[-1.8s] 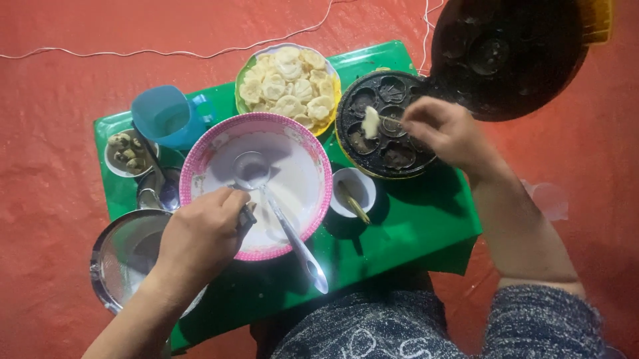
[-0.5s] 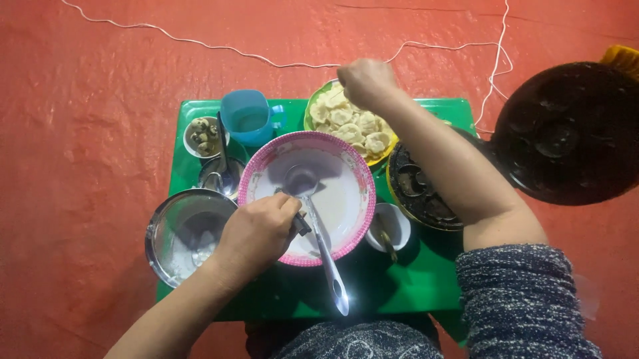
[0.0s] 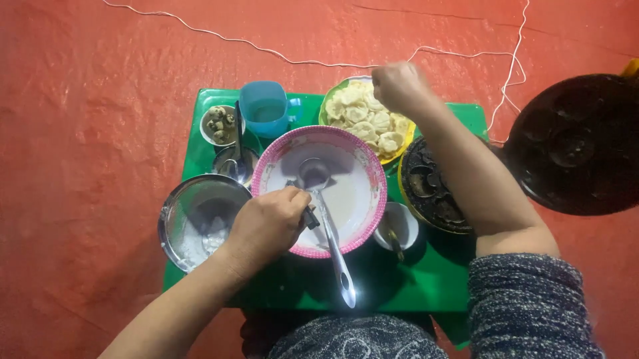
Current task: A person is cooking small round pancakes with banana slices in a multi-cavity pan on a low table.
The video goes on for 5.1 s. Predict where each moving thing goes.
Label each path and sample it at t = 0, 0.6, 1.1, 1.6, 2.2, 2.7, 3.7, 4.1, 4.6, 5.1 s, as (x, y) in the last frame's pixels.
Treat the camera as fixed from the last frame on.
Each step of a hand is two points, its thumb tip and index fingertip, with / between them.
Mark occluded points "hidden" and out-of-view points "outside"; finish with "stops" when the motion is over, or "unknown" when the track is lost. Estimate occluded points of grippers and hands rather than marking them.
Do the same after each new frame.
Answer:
metal ladle: (329, 227) (329, 227) (329, 227) (327, 228) (374, 230) (370, 205) (381, 192) (370, 167) (346, 185) (367, 174)
pair of black chopsticks: (307, 211) (294, 209) (267, 181) (277, 205) (275, 206) (278, 208) (296, 254) (284, 215) (271, 218) (270, 216)
left hand: (302, 206)/(298, 210) (295, 210)/(298, 200) (284, 182)/(274, 181) (294, 203)/(283, 214) (289, 208)/(288, 207) (289, 202)/(287, 198) (308, 254)/(308, 254) (289, 220)/(291, 211) (283, 218)/(283, 209) (280, 217)/(280, 209)
right hand: (386, 85)/(382, 90) (435, 196)/(434, 197) (448, 265)/(448, 259) (341, 281)/(331, 273) (374, 246)/(366, 248) (366, 215)/(363, 207) (393, 194)/(381, 187) (383, 175)/(368, 176) (348, 170)/(344, 173) (377, 194)/(364, 191)

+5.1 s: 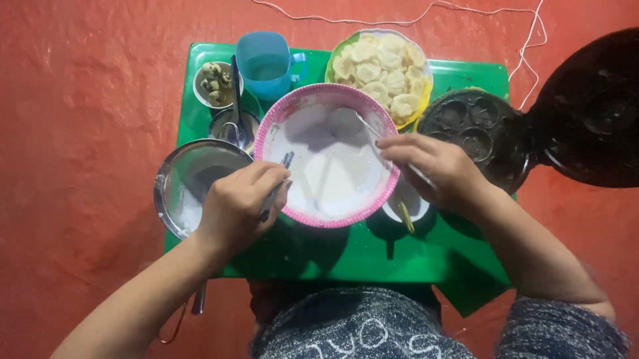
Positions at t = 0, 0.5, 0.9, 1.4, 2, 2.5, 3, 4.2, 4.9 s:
metal ladle: (381, 142) (364, 174) (380, 124) (410, 135) (424, 144) (426, 140) (517, 135) (586, 132) (565, 137)
pair of black chopsticks: (277, 185) (282, 209) (280, 202) (292, 197) (294, 199) (291, 193) stops
left hand: (287, 187)/(287, 178) (298, 206)/(296, 199) (294, 199)/(293, 193) (306, 193)/(306, 186) (310, 195)/(307, 189) (306, 185)/(304, 184) stops
right hand: (394, 163)/(380, 160) (385, 163)/(372, 160) (406, 106)/(402, 106) (433, 125)/(424, 121) (451, 130)/(438, 128) (460, 126)/(444, 123) (575, 126)/(547, 127) (619, 140)/(615, 139) (598, 147)/(594, 145)

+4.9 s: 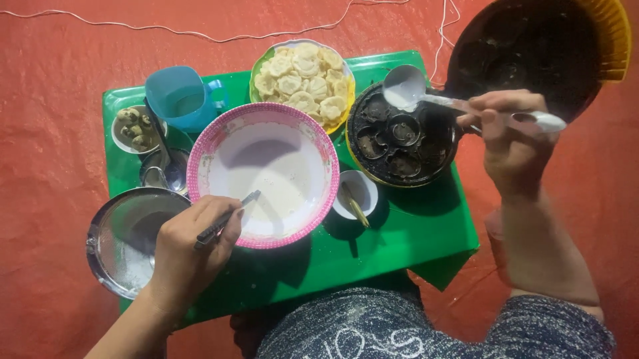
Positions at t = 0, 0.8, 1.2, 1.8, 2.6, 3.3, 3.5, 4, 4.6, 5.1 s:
metal ladle: (464, 106) (421, 129) (427, 139) (332, 174) (332, 195) (359, 166) (361, 162) (476, 99) (487, 103) (469, 94)
pair of black chopsticks: (228, 216) (203, 181) (207, 145) (207, 131) (212, 128) (215, 146) (216, 164) (209, 174) stops
left hand: (238, 213)/(237, 210) (220, 179)/(223, 176) (223, 147)/(223, 146) (223, 132)/(223, 122) (227, 127)/(232, 127) (225, 141)/(223, 143) (219, 148)/(215, 159) (209, 164)/(207, 165) stops
right hand: (490, 109)/(488, 108) (424, 167)/(427, 164) (462, 154)/(470, 154) (349, 204)/(345, 199) (362, 188)/(353, 184) (388, 160)/(379, 158) (395, 147)/(381, 148) (552, 69)/(548, 74) (532, 79)/(517, 91) (496, 78)/(488, 89)

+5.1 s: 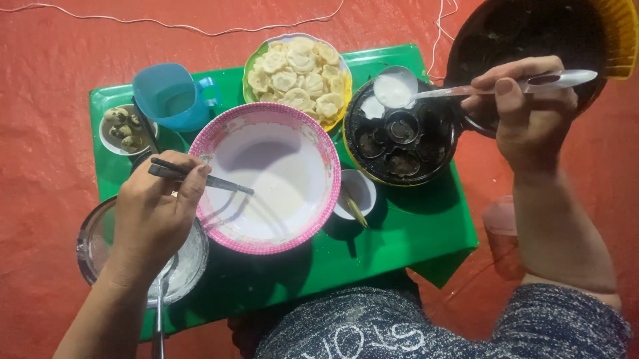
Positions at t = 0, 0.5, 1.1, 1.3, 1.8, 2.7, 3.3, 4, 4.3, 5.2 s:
metal ladle: (472, 91) (472, 90) (479, 86) (491, 90) (534, 122) (517, 123) (516, 135) (467, 159) (456, 162) (321, 177)
pair of black chopsticks: (202, 178) (201, 179) (200, 180) (200, 180) (198, 180) (197, 182) (196, 181) (197, 180) (188, 163) (193, 127)
left hand: (200, 168)/(200, 171) (200, 167)/(200, 172) (198, 171)/(199, 173) (198, 170)/(198, 171) (197, 169)/(200, 172) (194, 171)/(198, 175) (194, 172)/(195, 174) (195, 169)/(195, 171) (202, 158)/(197, 166) (207, 134)/(211, 136)
right hand: (502, 74)/(492, 85) (503, 70)/(491, 84) (529, 65)/(518, 73) (550, 71)/(540, 79) (584, 114)/(578, 118) (546, 130)/(546, 130) (555, 143)/(556, 140) (470, 202)/(476, 206) (453, 209)/(459, 217) (336, 212)/(334, 212)

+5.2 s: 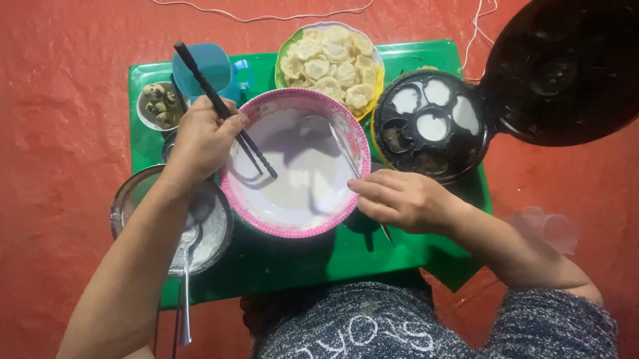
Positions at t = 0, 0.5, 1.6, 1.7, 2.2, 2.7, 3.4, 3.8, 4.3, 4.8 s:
metal ladle: (351, 168) (381, 184) (416, 155) (443, 145) (557, 120) (555, 122) (562, 123) (581, 132) (586, 175) (585, 177)
pair of black chopsticks: (227, 110) (229, 100) (238, 137) (237, 141) (232, 144) stops
left hand: (239, 117)/(242, 120) (242, 107)/(249, 108) (251, 122)/(244, 131) (248, 129)/(242, 133) (239, 131)/(233, 135) stops
right hand: (364, 203)/(361, 204) (404, 216)/(394, 211) (457, 139)/(427, 145) (490, 127)/(472, 131) (612, 106)/(601, 111) (596, 110)/(584, 119) (617, 111)/(604, 117) outside (632, 182)/(630, 185) (622, 190)/(624, 191)

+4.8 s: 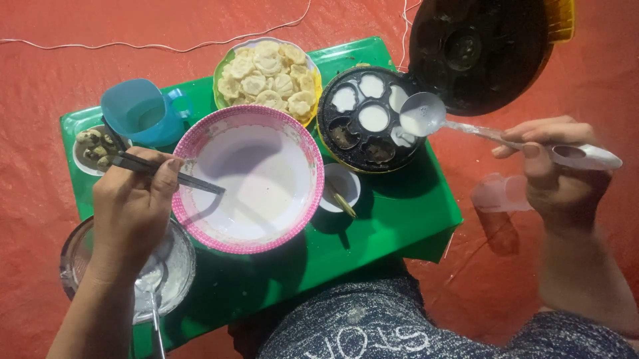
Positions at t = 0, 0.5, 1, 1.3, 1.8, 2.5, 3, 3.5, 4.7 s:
metal ladle: (501, 137) (498, 135) (504, 132) (498, 144) (444, 173) (443, 171) (312, 174) (307, 209) (453, 142)
pair of black chopsticks: (170, 175) (170, 175) (169, 174) (169, 173) (172, 170) (160, 132) (150, 122) (150, 120) (145, 128)
left hand: (173, 160)/(173, 164) (174, 160)/(174, 163) (173, 160)/(173, 163) (173, 159)/(175, 162) (182, 161)/(185, 162) (180, 139)/(183, 144) (179, 133)/(182, 135) (176, 133)/(183, 130) (172, 137)/(181, 139)
right hand: (531, 141)/(534, 142) (530, 139)/(533, 142) (541, 133)/(545, 139) (534, 151)/(532, 151) (460, 206)/(461, 204) (476, 197)/(476, 197) (330, 208)/(325, 212) (325, 223)/(322, 215) (499, 141)/(493, 142)

